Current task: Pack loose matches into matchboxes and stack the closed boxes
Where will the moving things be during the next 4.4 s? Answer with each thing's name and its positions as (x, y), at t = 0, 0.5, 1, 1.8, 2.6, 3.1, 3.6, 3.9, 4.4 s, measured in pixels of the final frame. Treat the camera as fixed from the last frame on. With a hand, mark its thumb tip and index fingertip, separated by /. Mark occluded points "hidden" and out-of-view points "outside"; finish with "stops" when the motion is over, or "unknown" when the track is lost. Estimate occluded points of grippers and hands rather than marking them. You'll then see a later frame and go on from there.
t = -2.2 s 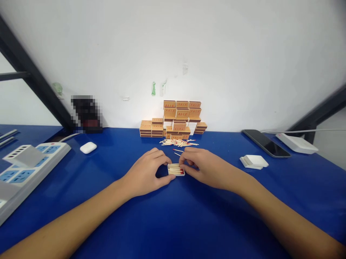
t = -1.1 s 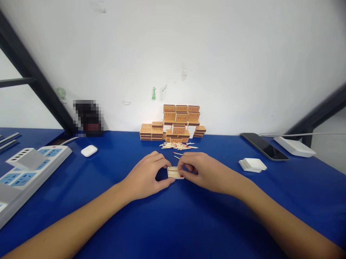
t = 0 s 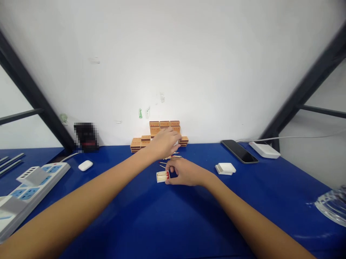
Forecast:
white matchbox tray full of matches: (163, 176) (163, 172) (163, 172) (163, 168) (162, 168) (161, 165) (158, 165) (157, 169) hidden
orange matchbox sleeve: (184, 139) hidden hidden (149, 167) (149, 169) (148, 166) stops
left hand: (179, 145)/(178, 143) (192, 143)/(192, 137) (196, 138)/(196, 131) (151, 175)/(151, 160) (150, 177)/(153, 164) (149, 173)/(150, 163) (150, 171)/(151, 160) (152, 169)/(153, 158) (153, 169)/(152, 154)
right hand: (167, 184)/(168, 175) (164, 180)/(167, 170) (166, 180)/(169, 172) (166, 175)/(166, 166) (165, 175)/(165, 166) (163, 171)/(164, 162) (158, 172)/(161, 163) (153, 175)/(155, 166) (148, 182)/(149, 161)

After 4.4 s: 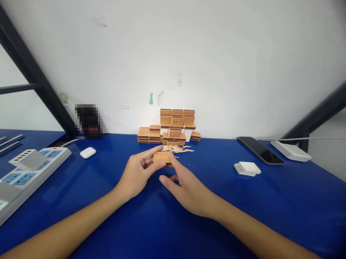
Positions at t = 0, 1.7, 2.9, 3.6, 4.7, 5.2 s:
orange matchbox sleeve: (162, 158) (155, 127) stops
white matchbox tray: (250, 168) (225, 150) (168, 175) (168, 173) (167, 173) (165, 173)
small bunch of red-tipped matches: hidden hidden (182, 152) (166, 170) stops
left hand: (166, 162)/(164, 145) (168, 166)/(167, 161) (165, 181)/(163, 172) (166, 180)/(164, 172) (163, 173)/(165, 177) (161, 172)/(158, 176)
right hand: (160, 177)/(160, 153) (216, 159)/(215, 152) (183, 155)/(188, 156) (171, 175)/(176, 173) (172, 173)/(171, 175) (170, 176)/(173, 178)

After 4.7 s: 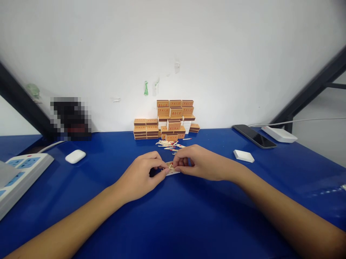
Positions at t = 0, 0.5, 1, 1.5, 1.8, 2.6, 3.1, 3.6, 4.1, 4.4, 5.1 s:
pair of red-tipped matches: hidden hidden hidden hidden hidden (177, 153) (178, 156) (178, 157) (177, 158) (179, 159) (180, 162)
left hand: (168, 169)/(171, 174) (166, 169)/(163, 174) (163, 168)/(163, 171) (166, 166)/(163, 172) (170, 167)/(170, 171) (173, 176)/(169, 166) (171, 176)/(172, 167) stops
right hand: (178, 169)/(177, 171) (176, 172)/(179, 174) (170, 166)/(172, 169) (170, 167)/(177, 170) (173, 161)/(181, 166) (179, 155)/(180, 152) (182, 156)/(184, 155) (182, 155)/(183, 155) (176, 158)/(176, 160) (177, 154)/(177, 155) (182, 161)/(182, 163)

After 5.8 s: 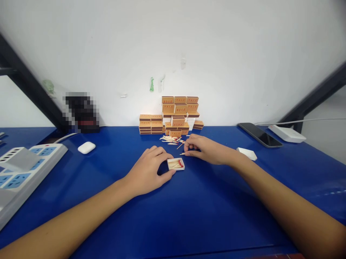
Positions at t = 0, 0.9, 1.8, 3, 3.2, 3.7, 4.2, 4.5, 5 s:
pair of red-tipped matches: (183, 154) (173, 163) (174, 163) hidden hidden hidden hidden hidden hidden
left hand: (174, 170)/(176, 161) (174, 168)/(174, 163) (174, 168)/(173, 167) (173, 164)/(173, 152) stops
right hand: (185, 152)/(187, 153) (174, 160)/(177, 164) (176, 159)/(181, 163) (174, 156)/(175, 160) (186, 140)/(187, 142) (182, 145)/(184, 149) (179, 153)/(180, 157) (177, 157)/(178, 158) (180, 160)/(181, 164)

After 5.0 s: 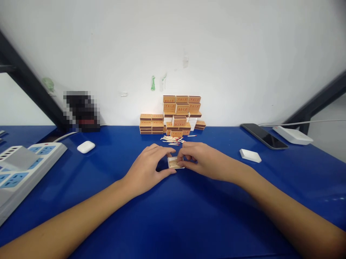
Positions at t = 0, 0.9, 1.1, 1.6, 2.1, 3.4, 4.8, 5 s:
white matchbox tray: (176, 163) (179, 167) (179, 163) (179, 167) (179, 168) (182, 170) (182, 167) (182, 167)
few red-tipped matches: hidden (205, 148) (205, 148) (201, 148) hidden (183, 169) hidden hidden
left hand: (175, 170)/(176, 153) (178, 174)/(179, 157) (178, 170)/(178, 155) (178, 173)/(179, 160) (183, 184)/(179, 160) (180, 178)/(181, 157) (183, 180)/(183, 157) (184, 179)/(182, 158)
right hand: (181, 162)/(182, 165) (184, 155)/(188, 158) (200, 140)/(203, 142) (205, 149)/(206, 150) unknown

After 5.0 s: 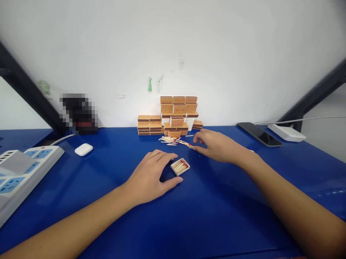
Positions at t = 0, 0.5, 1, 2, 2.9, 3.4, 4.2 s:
small bunch of red-tipped matches: (187, 145) (187, 145) (187, 145) (190, 145) (175, 164) stops
left hand: (182, 179)/(180, 158) (176, 174)/(179, 157) stops
right hand: (195, 146)/(196, 144) (192, 136)/(193, 138) (190, 141)/(193, 145) (193, 147)/(196, 150) (183, 165)/(185, 168) (182, 164)/(183, 167) (186, 166)/(186, 166)

